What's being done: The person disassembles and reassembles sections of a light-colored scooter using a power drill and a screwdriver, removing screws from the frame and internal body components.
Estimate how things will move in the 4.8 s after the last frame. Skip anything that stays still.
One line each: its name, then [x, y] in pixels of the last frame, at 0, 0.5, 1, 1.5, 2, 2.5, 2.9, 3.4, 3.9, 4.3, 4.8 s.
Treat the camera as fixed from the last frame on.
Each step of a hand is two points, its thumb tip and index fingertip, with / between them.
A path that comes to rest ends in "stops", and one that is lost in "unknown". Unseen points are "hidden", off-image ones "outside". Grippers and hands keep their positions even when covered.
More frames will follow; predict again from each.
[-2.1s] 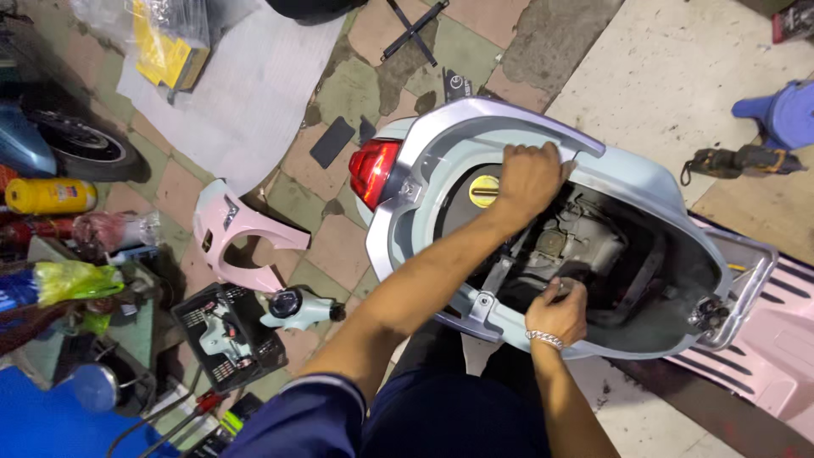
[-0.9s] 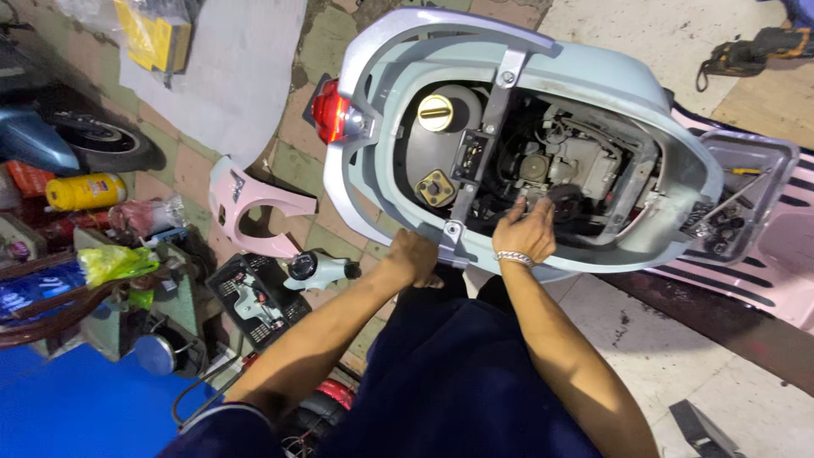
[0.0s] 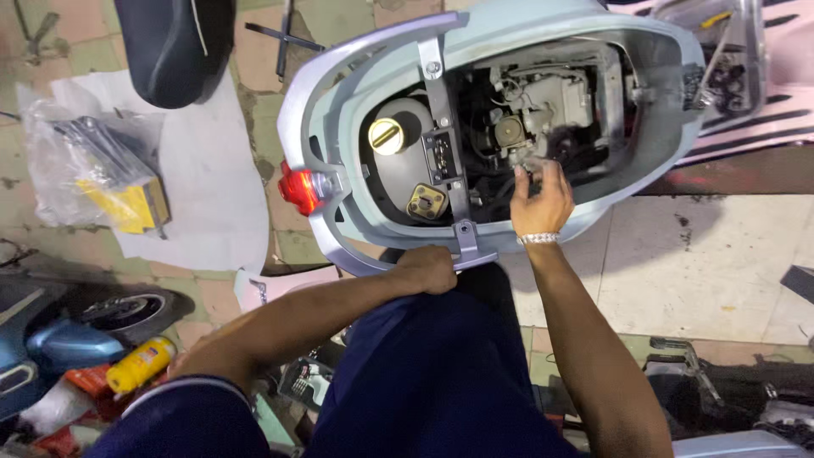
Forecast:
left hand: [447, 277]/[442, 272] [459, 278]/[451, 273] [462, 245]/[462, 224] [466, 242]/[462, 232] [473, 242]/[467, 228] [479, 242]/[479, 226] [482, 241]/[477, 233] [489, 240]/[487, 228] [474, 242]/[465, 233] [463, 243]/[463, 233] [457, 235]/[462, 224]
right hand: [518, 168]/[530, 162] [457, 247]/[469, 246] [460, 246]/[479, 245] [471, 248]/[470, 244] [472, 256]/[474, 253] [479, 252]/[483, 246] [480, 251]/[483, 245] [479, 250]/[479, 248] [475, 246]/[475, 243] [475, 245]/[468, 247] [481, 242]/[475, 240]

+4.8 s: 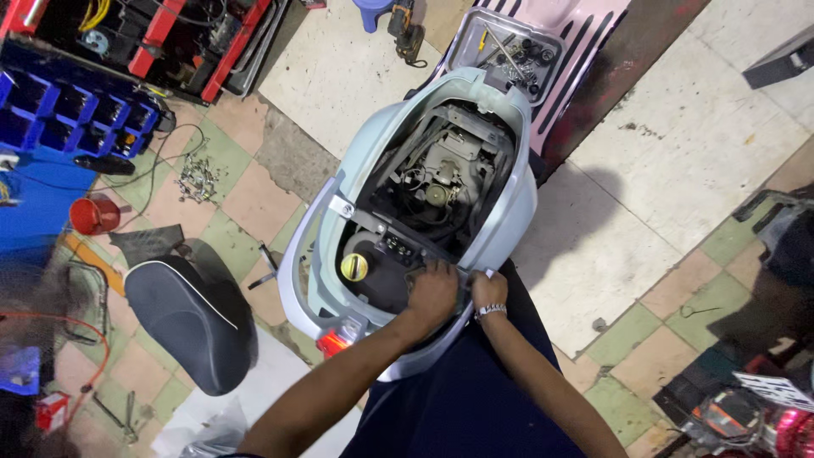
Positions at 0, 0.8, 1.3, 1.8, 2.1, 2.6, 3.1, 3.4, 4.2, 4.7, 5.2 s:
black and orange cordless drill: [406, 33] [406, 33] [406, 33] [406, 22] [412, 15] outside [618, 30] [662, 37] outside [595, 68] [533, 185]
long metal driver bit: hidden hidden hidden hidden hidden hidden hidden hidden [511, 70] [479, 198] [457, 273]
left hand: [448, 285]/[445, 275] [525, 127]/[499, 130] [397, 77]/[375, 81] [396, 88]/[381, 94] [395, 83]/[380, 88] [479, 32]/[443, 19] [521, 53]/[519, 50] [499, 43]/[489, 46] [524, 40]/[524, 48] [485, 189]/[488, 186] [462, 264]/[465, 255]
right hand: [476, 276]/[473, 279] [561, 119]/[560, 115] [449, 59]/[451, 59] [394, 9]/[407, 21] [401, 12]/[409, 18] outside [593, 44]/[592, 28] [628, 32]/[624, 20] [659, 19]/[641, 15] [604, 108]/[575, 96] [549, 210]/[508, 222]

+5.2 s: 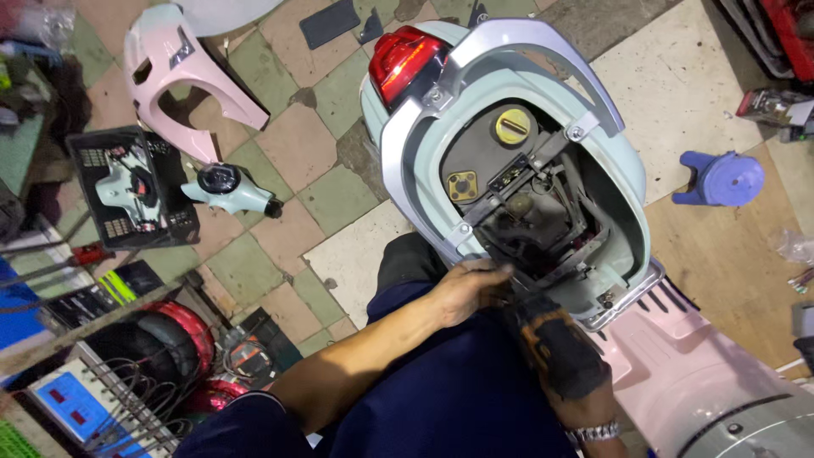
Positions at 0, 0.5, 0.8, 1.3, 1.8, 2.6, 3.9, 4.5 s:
black and orange cordless drill: [560, 346] [514, 283] [492, 223] [497, 235] [513, 316] [528, 290] [544, 251] [559, 239]
long metal driver bit: [493, 254] [476, 241] hidden hidden hidden hidden hidden hidden
left hand: [509, 269]/[513, 270] [487, 240]/[494, 247] [453, 222]/[451, 224] [486, 257]/[495, 207] [484, 344]/[485, 293] [494, 322]/[491, 269] [501, 309]/[493, 251] [477, 320]/[486, 237]
right hand: [543, 361]/[542, 324] [515, 306]/[520, 270] [502, 251]/[494, 230] [522, 262]/[533, 237] [530, 335]/[526, 308] [533, 317]/[527, 284] [529, 290]/[522, 261] [529, 284]/[519, 258]

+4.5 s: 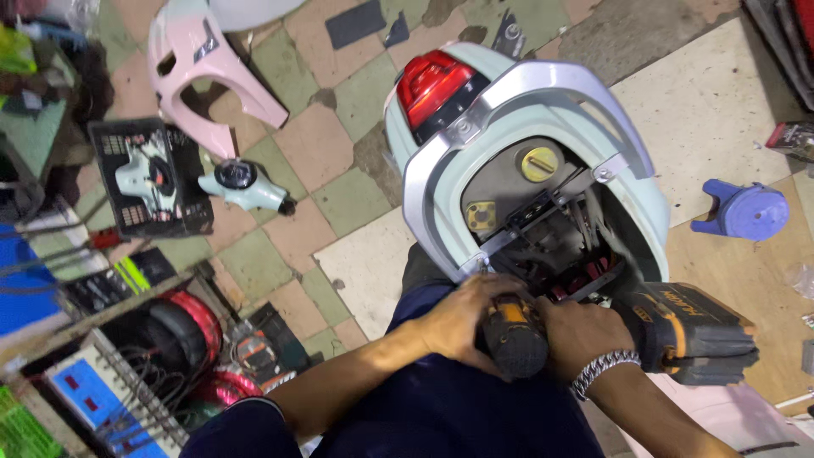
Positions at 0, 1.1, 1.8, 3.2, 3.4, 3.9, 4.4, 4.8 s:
black and orange cordless drill: [595, 333] [699, 281] [782, 269] [776, 246] [772, 187] [549, 23] [528, 23] [526, 80]
left hand: [495, 372]/[510, 291] [692, 307]/[715, 200] [765, 216]/[763, 207] [752, 147]/[764, 167] [689, 155]/[723, 115] [401, 36]/[445, 18] [396, 38]/[445, 24] [407, 76]/[445, 55]
right hand: [550, 340]/[541, 309] [665, 274]/[671, 235] [701, 244]/[710, 234] [757, 263]/[763, 223] [713, 228]/[720, 172] [488, 70]/[504, 59] [477, 67]/[474, 51] [469, 85]/[480, 77]

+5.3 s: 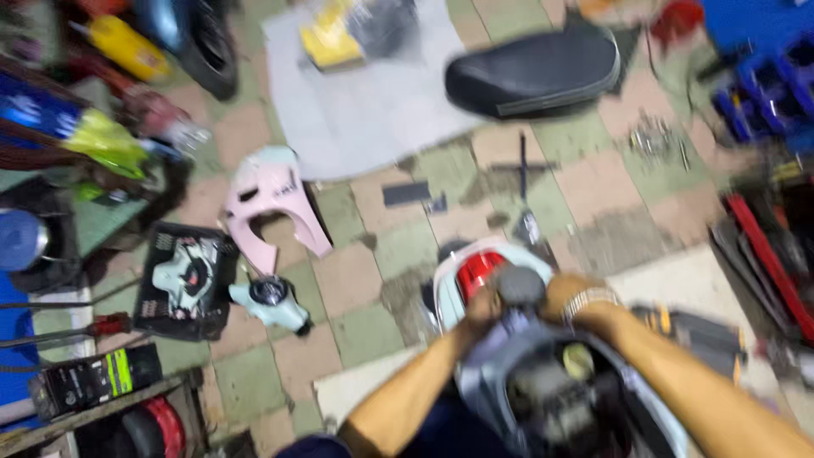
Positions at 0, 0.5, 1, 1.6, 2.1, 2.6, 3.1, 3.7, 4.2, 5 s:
black and orange cordless drill: [591, 312] [600, 293] [603, 283] [567, 228] [567, 233] [569, 233] [570, 232] [573, 233] stops
left hand: [500, 281]/[511, 267] [491, 259]/[533, 260] [490, 266]/[523, 262] [507, 265]/[508, 257] [512, 262]/[512, 254] [515, 265]/[512, 254] [518, 265]/[515, 254] [522, 266]/[518, 255] stops
right hand: [541, 305]/[552, 293] [556, 303]/[568, 292] [562, 303]/[562, 288] [540, 278]/[538, 266] [547, 274]/[542, 266] [549, 273]/[544, 264] [551, 273]/[546, 263] stops

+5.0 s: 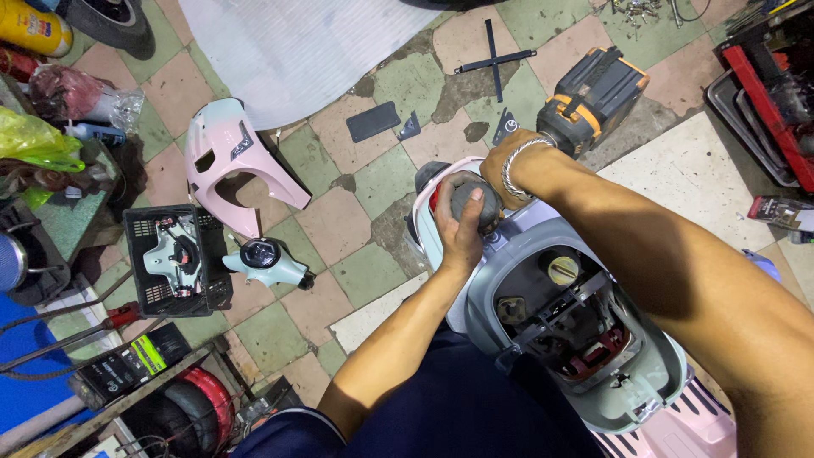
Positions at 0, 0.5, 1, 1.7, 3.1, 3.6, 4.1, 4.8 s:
black and orange cordless drill: [534, 145] [533, 143] [536, 141] [538, 136] outside outside [520, 452] [504, 427]
left hand: [478, 194]/[476, 181] [476, 191]/[474, 180] [482, 192]/[477, 180] [450, 195]/[475, 188] outside outside unknown
right hand: [516, 198]/[515, 182] [521, 192]/[516, 180] [523, 192]/[512, 180] [517, 190]/[507, 177] outside outside [518, 451]/[511, 454] [457, 318]/[491, 307]

